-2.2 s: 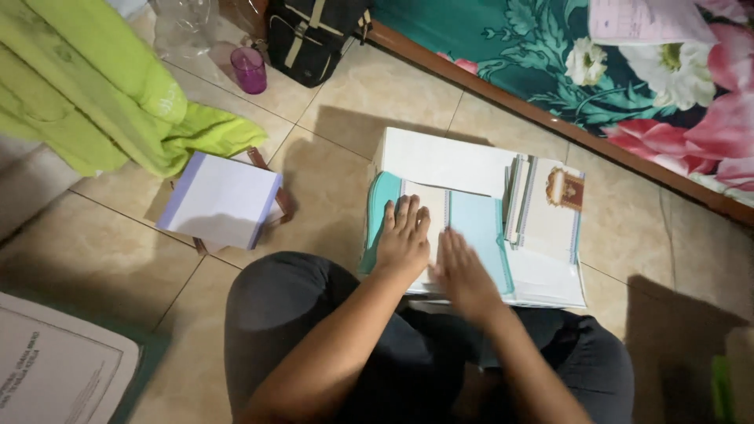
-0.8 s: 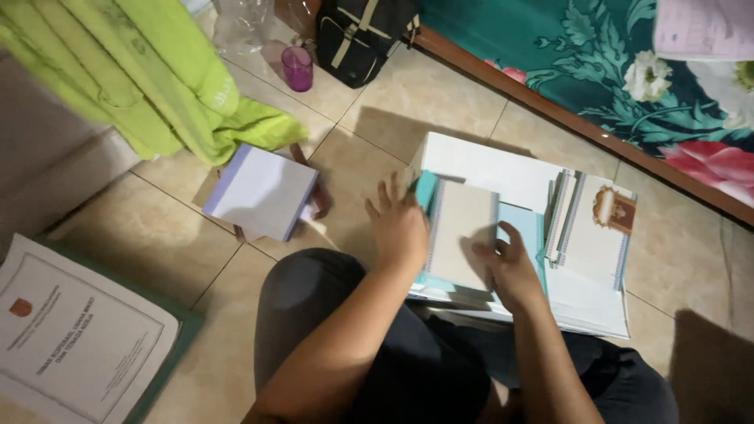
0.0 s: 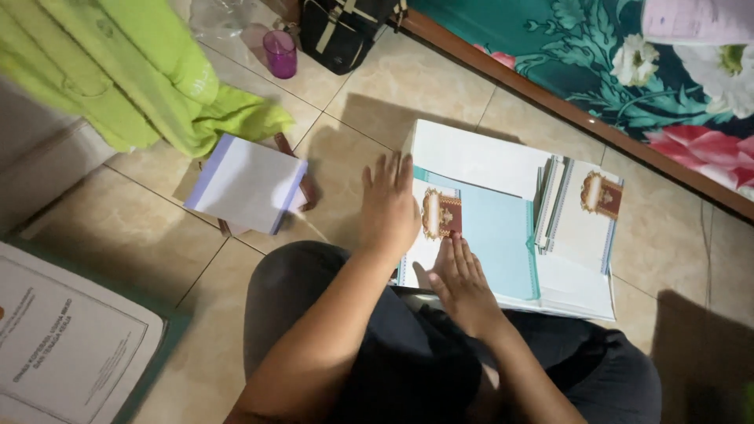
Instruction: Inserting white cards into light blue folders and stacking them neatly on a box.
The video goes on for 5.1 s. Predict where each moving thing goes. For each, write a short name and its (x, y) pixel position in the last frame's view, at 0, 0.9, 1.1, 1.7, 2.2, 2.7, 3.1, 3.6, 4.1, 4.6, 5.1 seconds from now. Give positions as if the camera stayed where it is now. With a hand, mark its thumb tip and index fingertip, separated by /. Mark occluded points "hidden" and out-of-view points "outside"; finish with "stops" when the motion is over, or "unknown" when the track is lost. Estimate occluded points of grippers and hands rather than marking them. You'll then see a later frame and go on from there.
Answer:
cream and light blue folding card: (430, 233) (430, 234) (430, 237) (616, 206) (590, 215) stops
cream and light blue folding card: (492, 241) (492, 241) (492, 241) (492, 241) (492, 241) (484, 236) (480, 237) (459, 232) (444, 231) (442, 232) (448, 226)
left hand: (416, 202)/(421, 168) (424, 306)/(439, 236) (422, 280)/(424, 268) (483, 260)/(493, 234) (483, 278)/(476, 239) (479, 273)/(479, 240) (477, 272)/(476, 242) (473, 240)/(476, 224) (463, 243)/(465, 216) (461, 247)/(462, 217) (469, 282)/(477, 257)
right hand: (432, 273)/(448, 241) (461, 312)/(456, 275) (462, 310)/(459, 280) (634, 260)/(628, 233) (529, 270)/(540, 258) (528, 273)/(542, 248) (538, 273)/(542, 252) (493, 286)/(488, 264) (470, 259)/(469, 232) (466, 314)/(467, 275) (501, 265)/(497, 246)

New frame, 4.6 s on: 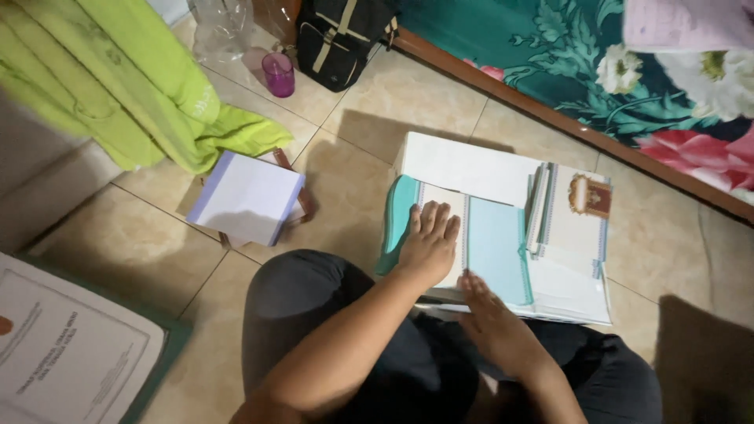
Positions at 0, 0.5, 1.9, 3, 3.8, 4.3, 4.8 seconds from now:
cream and light blue folding card: (435, 234) (441, 229) (442, 243) (500, 254) (587, 219) stops
cream and light blue folding card: (496, 245) (496, 245) (496, 245) (496, 245) (462, 239) (447, 235) (458, 236)
left hand: (457, 250)/(457, 222) (466, 284)/(473, 260) (450, 250)/(456, 224) (497, 306)/(505, 289) (477, 275)/(473, 240) stops
right hand: (464, 316)/(464, 278) (496, 267)/(492, 249) (459, 254)/(461, 226) (523, 264)/(522, 267) (507, 274)/(525, 252) (522, 267)/(538, 253) (533, 274)/(533, 253)

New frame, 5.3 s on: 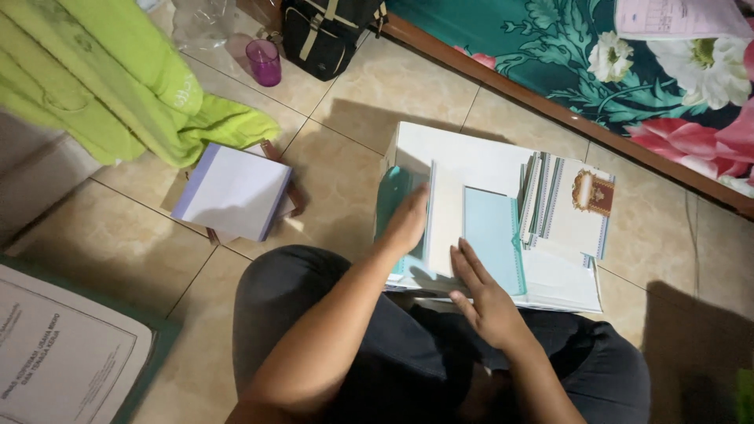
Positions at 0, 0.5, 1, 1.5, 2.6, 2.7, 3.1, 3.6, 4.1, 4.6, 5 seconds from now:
cream and light blue folding card: (434, 224) (430, 228) (424, 227) (424, 220) (422, 224) (422, 226) (420, 231) (425, 234) (534, 209) (581, 204) (581, 204)
cream and light blue folding card: (491, 236) (491, 236) (491, 236) (491, 236) (491, 236) (491, 236) (491, 236) (491, 236) (491, 236) (491, 236) (457, 222)
left hand: (434, 202)/(434, 188) (443, 228)/(448, 204) (438, 227)/(441, 199) (396, 200)/(381, 177) (431, 191)/(417, 190) (425, 206)/(412, 172) (412, 231)/(420, 204) (416, 299)/(426, 245) (486, 294)/(499, 271) (472, 272)/(472, 241) (472, 263)/(466, 232)
right hand: (449, 293)/(451, 247) (450, 236)/(455, 207) (459, 294)/(462, 272) (453, 239)/(465, 220) (430, 265)/(433, 240) (429, 275)/(432, 245) (434, 210)/(440, 181) (475, 282)/(461, 269) (556, 253)/(558, 239) (524, 252)/(537, 249) (500, 254)/(514, 242)

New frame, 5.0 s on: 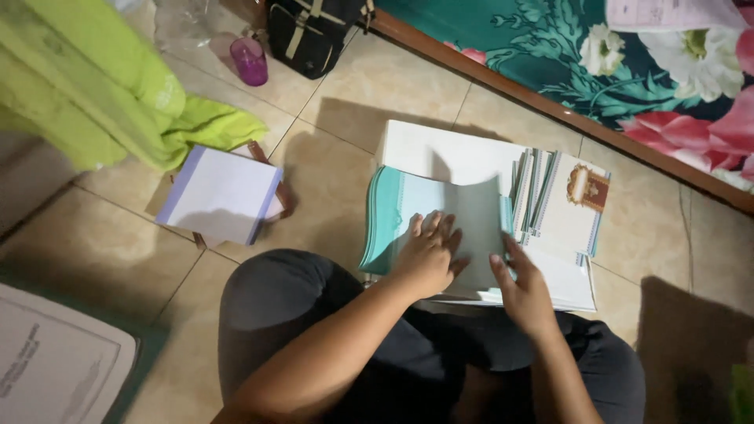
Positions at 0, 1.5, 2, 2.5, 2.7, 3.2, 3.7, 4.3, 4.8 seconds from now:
cream and light blue folding card: (445, 226) (423, 222) (445, 219) (423, 220) (411, 229) (412, 231) (402, 218) (542, 200) (577, 211)
left hand: (465, 263)/(460, 232) (397, 203)/(369, 168) (407, 209)/(403, 191) (423, 210)/(433, 207) (415, 193)/(398, 166) (403, 218)/(412, 191) (388, 202)/(369, 184) (472, 251)/(470, 227) (470, 273)/(466, 239)
right hand: (494, 254)/(507, 241) (443, 246)/(457, 226) (454, 242)/(485, 219) (439, 255)/(429, 236) (412, 279)/(417, 246) (424, 241)/(434, 207) (414, 277)/(419, 245) (563, 244)/(591, 211) (519, 257)/(526, 250)

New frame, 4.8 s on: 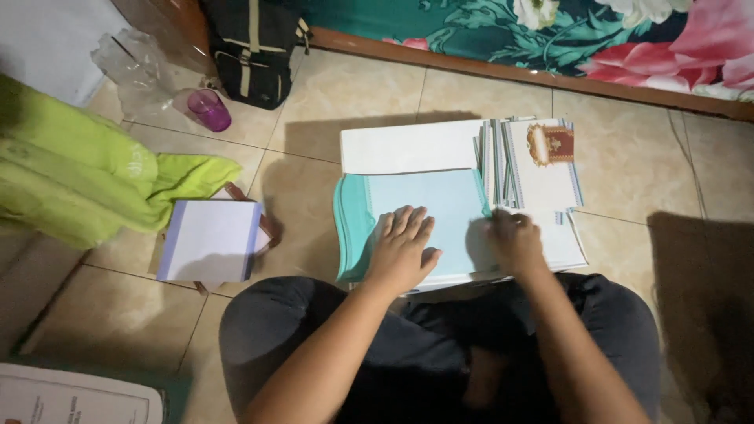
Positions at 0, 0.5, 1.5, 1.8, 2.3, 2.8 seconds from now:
cream and light blue folding card: (418, 225) (372, 230) (387, 233) (380, 223) (374, 226) (381, 228)
left hand: (440, 253)/(432, 220) (416, 213)/(403, 188) (407, 235)/(402, 210) (400, 227)/(384, 195) (362, 198)/(339, 159) (401, 223)/(401, 223)
right hand: (496, 225)/(503, 217) (439, 264)/(425, 244) (436, 254)/(450, 231) (424, 211)/(428, 213) (420, 224)/(435, 201) (418, 237)/(407, 217)

